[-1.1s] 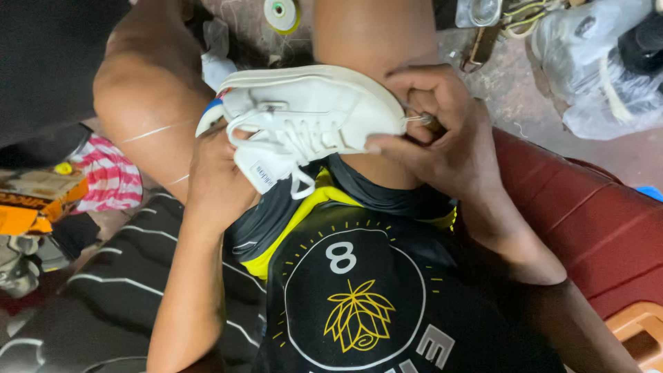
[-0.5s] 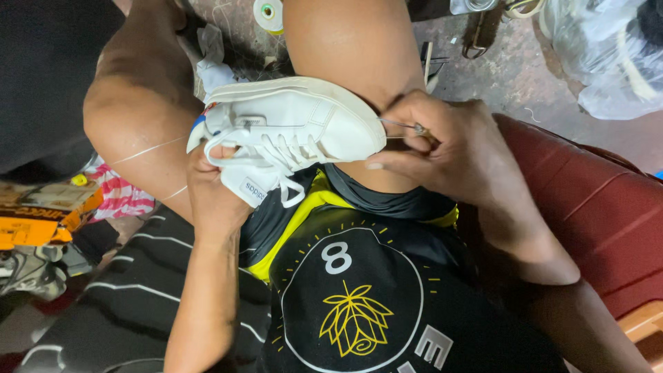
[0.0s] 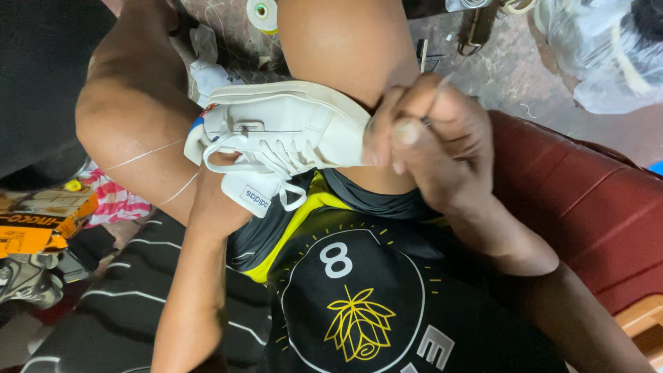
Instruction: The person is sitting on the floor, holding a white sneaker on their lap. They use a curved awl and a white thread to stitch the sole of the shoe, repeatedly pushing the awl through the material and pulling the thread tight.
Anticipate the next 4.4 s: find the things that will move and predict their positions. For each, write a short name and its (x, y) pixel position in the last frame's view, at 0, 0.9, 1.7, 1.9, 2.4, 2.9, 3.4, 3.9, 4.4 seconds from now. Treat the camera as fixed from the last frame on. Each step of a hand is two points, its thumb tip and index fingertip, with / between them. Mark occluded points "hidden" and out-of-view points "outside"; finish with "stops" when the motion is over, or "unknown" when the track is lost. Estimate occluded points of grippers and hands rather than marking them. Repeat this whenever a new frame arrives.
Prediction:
white sneaker: (282, 128) (287, 126) (264, 122) (265, 120) (261, 114) (261, 120) (260, 118) (252, 126) (251, 144)
stitching awl: (427, 120) (480, 101) hidden hidden hidden hidden hidden hidden (383, 187)
white thread: (147, 153) (421, 139) (139, 159) (141, 159) (177, 189) (173, 196) (177, 196) (170, 181) (199, 188)
left hand: (278, 175)/(274, 155) (288, 155)/(285, 107) (275, 164)/(265, 96) (276, 162)/(263, 92) (296, 171)/(290, 116) (294, 194)/(296, 128) (308, 190)/(310, 130) (129, 189)/(148, 194) (219, 199)/(175, 181)
right hand: (401, 124)/(399, 139) (511, 56)/(471, 54) (384, 185)/(369, 165) (386, 183)/(369, 162) (401, 158)/(381, 140) (405, 160)/(376, 136) (376, 146)/(377, 145) (372, 138)/(386, 140) (365, 215)/(344, 159)

